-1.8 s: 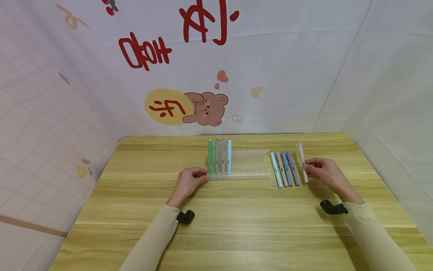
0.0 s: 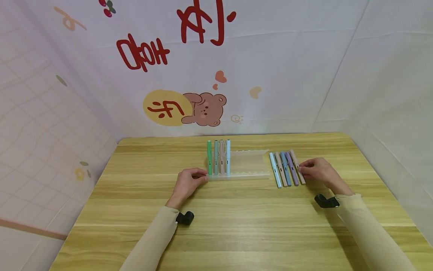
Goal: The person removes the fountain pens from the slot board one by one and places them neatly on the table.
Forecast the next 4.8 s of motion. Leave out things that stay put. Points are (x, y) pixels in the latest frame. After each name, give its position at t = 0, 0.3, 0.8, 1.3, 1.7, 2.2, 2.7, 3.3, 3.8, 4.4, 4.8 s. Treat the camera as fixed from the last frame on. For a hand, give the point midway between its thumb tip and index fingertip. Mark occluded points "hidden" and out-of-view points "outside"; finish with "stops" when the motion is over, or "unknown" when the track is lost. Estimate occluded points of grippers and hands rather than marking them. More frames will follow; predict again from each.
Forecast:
right hand: (300, 170) (300, 171) (302, 170) (300, 162) (287, 160) (261, 162) (242, 164) (230, 164) (228, 164) (229, 162) (231, 158)

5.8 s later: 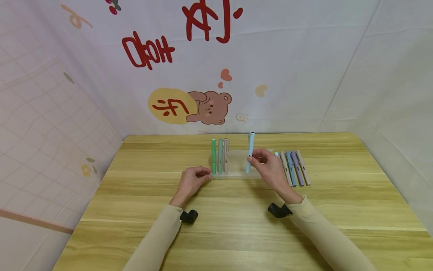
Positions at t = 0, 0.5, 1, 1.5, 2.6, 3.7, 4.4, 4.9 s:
light blue fountain pen: (250, 153) (259, 156) (271, 157) (283, 154) (301, 156) (311, 157) (314, 160) (314, 163)
right hand: (250, 157) (259, 161) (271, 161) (283, 157) (303, 158) (315, 159) (317, 163) (316, 165)

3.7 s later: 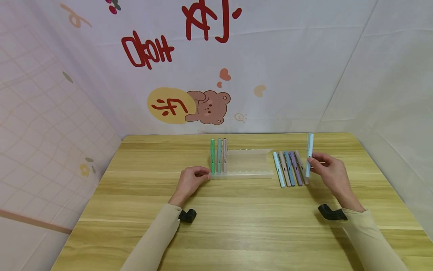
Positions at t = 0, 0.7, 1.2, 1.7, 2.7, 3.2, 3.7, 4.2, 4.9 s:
light blue fountain pen: (309, 155) (313, 158) (312, 160) (310, 162) (307, 165) (306, 167) (307, 167) (304, 165) (304, 165)
right hand: (313, 158) (315, 161) (314, 163) (312, 165) (310, 168) (309, 169) (309, 169) (312, 167) (314, 160)

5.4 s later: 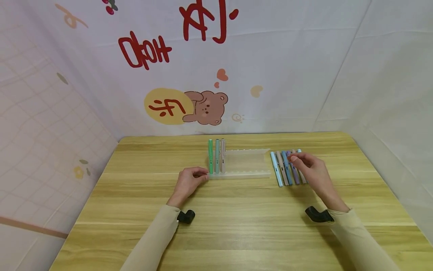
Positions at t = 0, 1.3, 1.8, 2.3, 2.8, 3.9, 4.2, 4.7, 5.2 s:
pinkish beige fountain pen: (223, 156) (223, 156) (223, 156) (223, 156) (223, 156) (226, 152) (228, 151) (235, 149) (246, 148)
right hand: (293, 158) (244, 163) (234, 161) (228, 160) (224, 161) (226, 157) (228, 156) (234, 155) (246, 154)

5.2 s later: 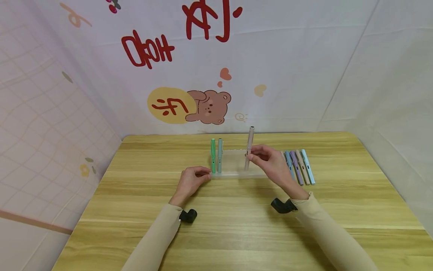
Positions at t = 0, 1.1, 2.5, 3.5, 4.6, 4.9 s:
pinkish beige fountain pen: (249, 148) (276, 146) (307, 147) (319, 151) (321, 157) (320, 159)
right hand: (249, 154) (277, 152) (308, 152) (321, 156) (324, 160) (323, 163)

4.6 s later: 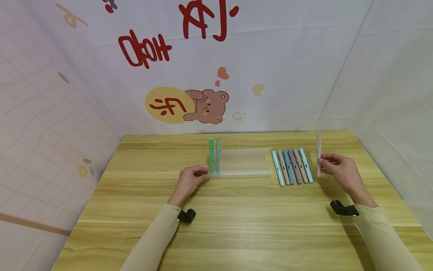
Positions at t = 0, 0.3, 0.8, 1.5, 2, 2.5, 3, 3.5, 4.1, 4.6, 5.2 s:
pinkish beige fountain pen: (319, 156) (317, 158) (316, 160) (313, 160) (312, 162) (311, 164) (313, 164) (309, 160) stops
right hand: (322, 158) (320, 161) (319, 163) (317, 165) (315, 166) (315, 166) (315, 167) (317, 166) (317, 159) (299, 158) (273, 161)

